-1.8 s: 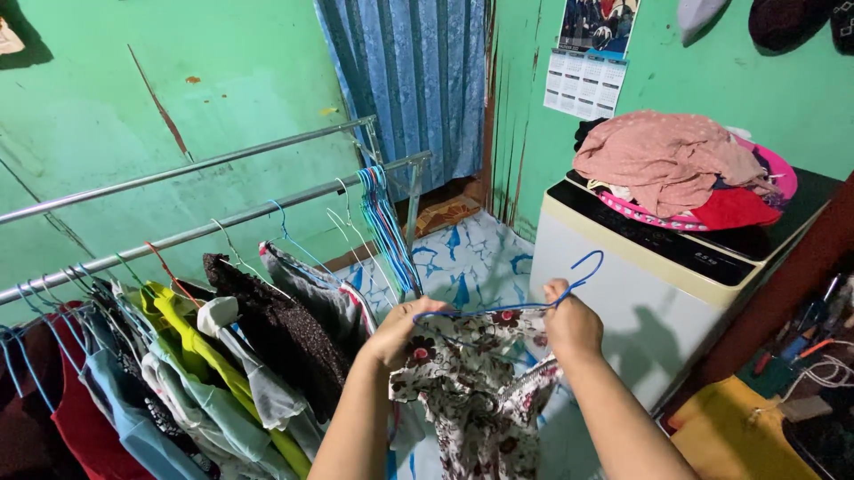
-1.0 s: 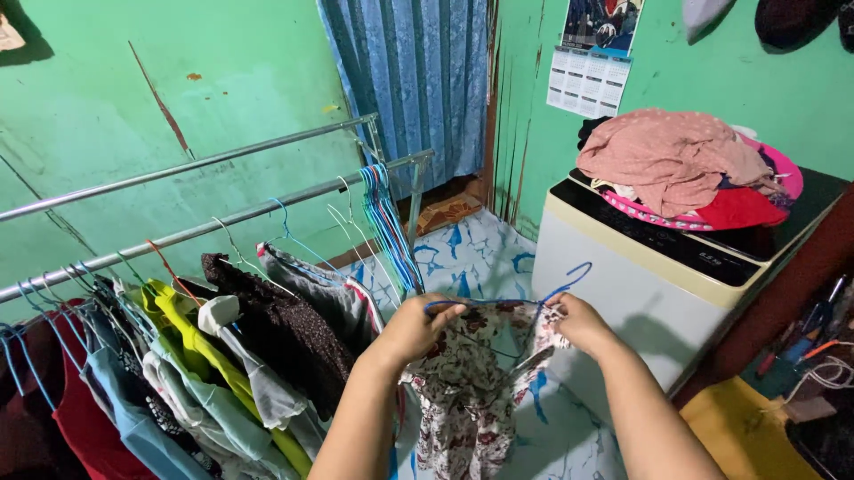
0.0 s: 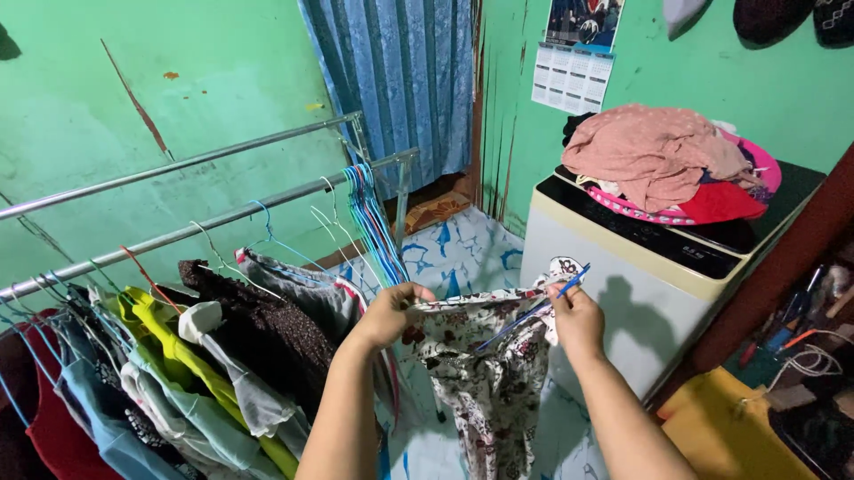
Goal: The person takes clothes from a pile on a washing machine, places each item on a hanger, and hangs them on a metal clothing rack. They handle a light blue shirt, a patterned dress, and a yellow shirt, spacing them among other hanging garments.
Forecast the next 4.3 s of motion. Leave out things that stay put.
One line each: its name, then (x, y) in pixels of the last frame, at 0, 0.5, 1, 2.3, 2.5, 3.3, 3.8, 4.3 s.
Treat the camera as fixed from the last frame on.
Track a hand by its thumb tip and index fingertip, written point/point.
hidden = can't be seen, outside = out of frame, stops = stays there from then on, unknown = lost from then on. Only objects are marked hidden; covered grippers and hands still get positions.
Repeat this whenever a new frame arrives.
white floral patterned dress: (491, 373) (497, 386) (492, 391) (448, 401) (441, 395) (386, 388) (334, 363) (279, 332)
dark blue wire hanger: (544, 301) (514, 295) (500, 301) (422, 292) (396, 287) (347, 289) (299, 269) (253, 228)
left hand: (421, 318)/(432, 302) (482, 303)/(472, 289) (499, 276)/(490, 283) (425, 264)/(426, 282) (409, 272)/(388, 267) (338, 315)/(323, 304) (302, 330)/(282, 331) (248, 271)/(252, 273)
right hand: (549, 293)/(548, 295) (511, 294)/(516, 300) (495, 311)/(499, 301) (490, 352)/(493, 348) (480, 344)/(485, 351) (408, 340)/(420, 350) (346, 322)/(350, 325) (300, 279)/(303, 283)

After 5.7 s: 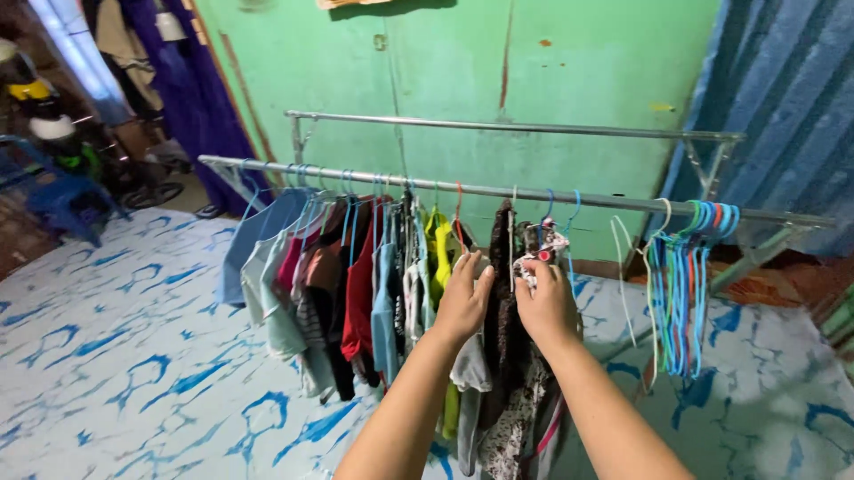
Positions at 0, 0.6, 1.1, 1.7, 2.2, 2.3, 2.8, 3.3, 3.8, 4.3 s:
white floral patterned dress: (527, 373) (516, 297) (516, 297) (516, 297) (516, 297) (516, 297) (516, 297) (516, 297) hidden hidden
yellow-green shirt on a green hanger: (442, 287) (442, 287) (452, 292) (430, 321) (393, 325) (387, 329) (347, 336) (258, 375) (127, 408) (65, 376)
left hand: (491, 267)/(478, 252) (412, 263)/(407, 251) (439, 274)/(444, 280) (439, 287)/(429, 280) (390, 273)/(389, 272) (380, 272)/(379, 274) (282, 302)/(287, 283) (134, 339)/(142, 316) (31, 316)/(33, 313) outside/(3, 316)
right hand: (519, 284)/(526, 268) (462, 283)/(466, 269) (457, 311)/(471, 298) (427, 322)/(431, 307) (424, 293)/(422, 283) (421, 283)/(422, 271) (409, 261)/(400, 221) (266, 252)/(265, 248) (108, 304)/(112, 307) (86, 282)/(84, 284)

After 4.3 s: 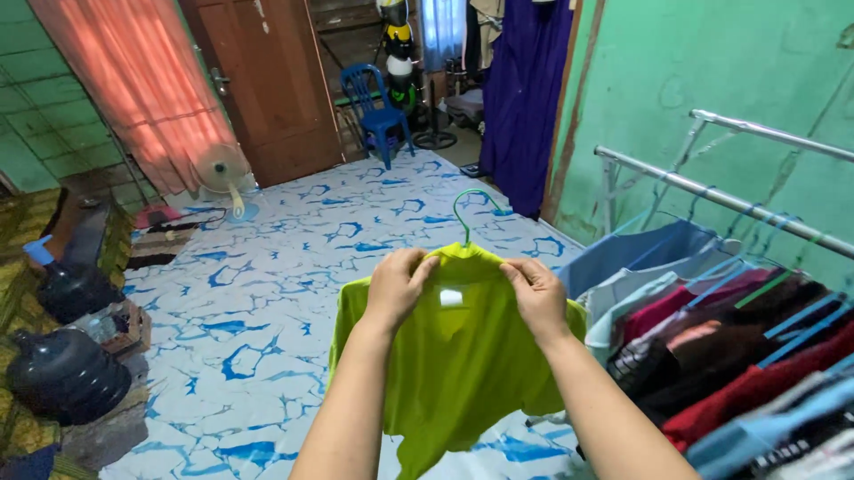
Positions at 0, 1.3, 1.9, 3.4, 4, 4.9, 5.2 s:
yellow-green shirt on a green hanger: (460, 353) (456, 174) (475, 123) (577, 106) (645, 114) (746, 135) (781, 152)
left hand: (436, 261)/(431, 263) (405, 115)/(405, 116) (442, 72)/(443, 74) (578, 64)/(581, 69) (658, 69)/(660, 75) (791, 85)/(793, 90) (839, 97)/(841, 101)
right hand: (505, 267)/(500, 266) (503, 109)/(504, 113) (526, 68)/(531, 71) (636, 77)/(638, 78) (716, 87)/(718, 89) (828, 117)/(829, 117) outside

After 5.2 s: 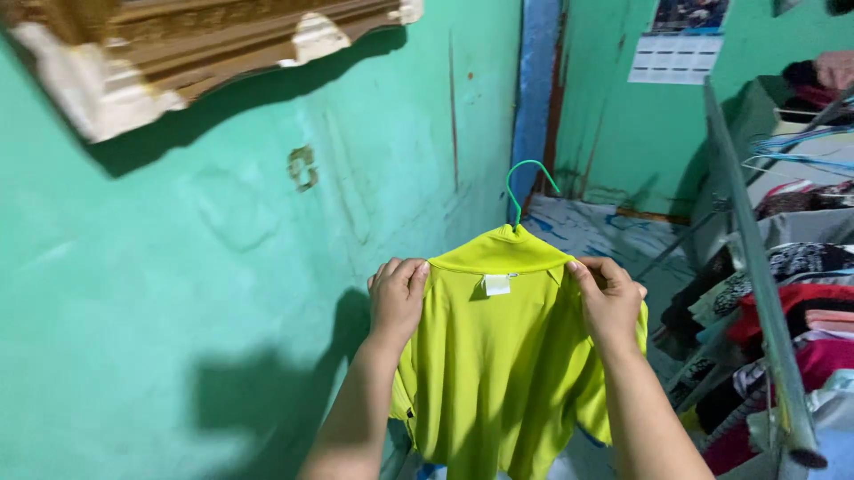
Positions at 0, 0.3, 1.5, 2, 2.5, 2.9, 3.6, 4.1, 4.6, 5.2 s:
yellow-green shirt on a green hanger: (504, 363) (535, 326) (629, 246) (651, 211) (652, 186) (660, 170) (682, 178) (678, 174) (657, 206) (657, 206)
left hand: (427, 268)/(427, 269) (473, 227)/(472, 229) (606, 149)/(603, 151) (627, 122)/(624, 124) (635, 101)/(631, 104) (645, 88)/(643, 91) (667, 119)/(666, 119) (664, 115)/(665, 106) (654, 119)/(651, 99) (627, 136)/(623, 109)
right hand: (573, 270)/(578, 269) (604, 236)/(608, 235) (716, 188)/(721, 170) (721, 158)/(733, 142) (717, 129)/(733, 107) (720, 121)/(735, 98) (731, 132)/(745, 117) (713, 141)/(726, 121) (687, 148)/(702, 123) (665, 165)/(681, 131)

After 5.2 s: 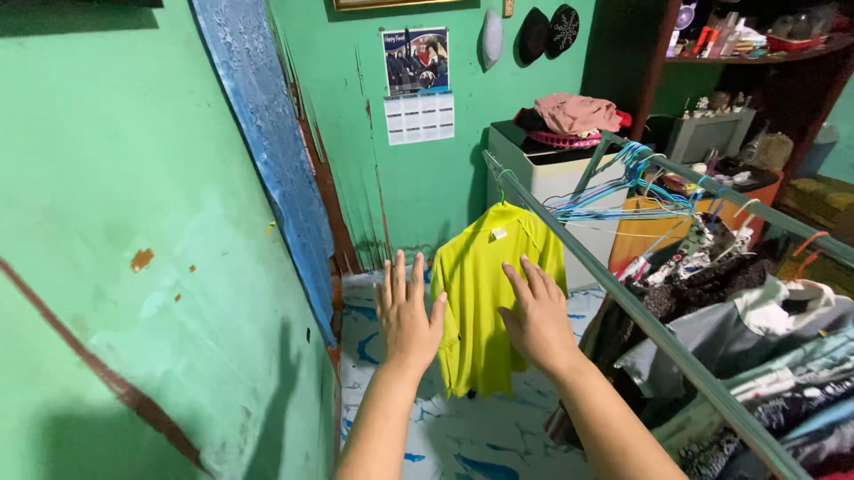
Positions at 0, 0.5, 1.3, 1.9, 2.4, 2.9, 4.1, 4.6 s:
left hand: (441, 294)/(420, 254) (443, 377)/(414, 324) outside outside unknown
right hand: (504, 313)/(506, 264) (515, 391)/(525, 327) outside unknown

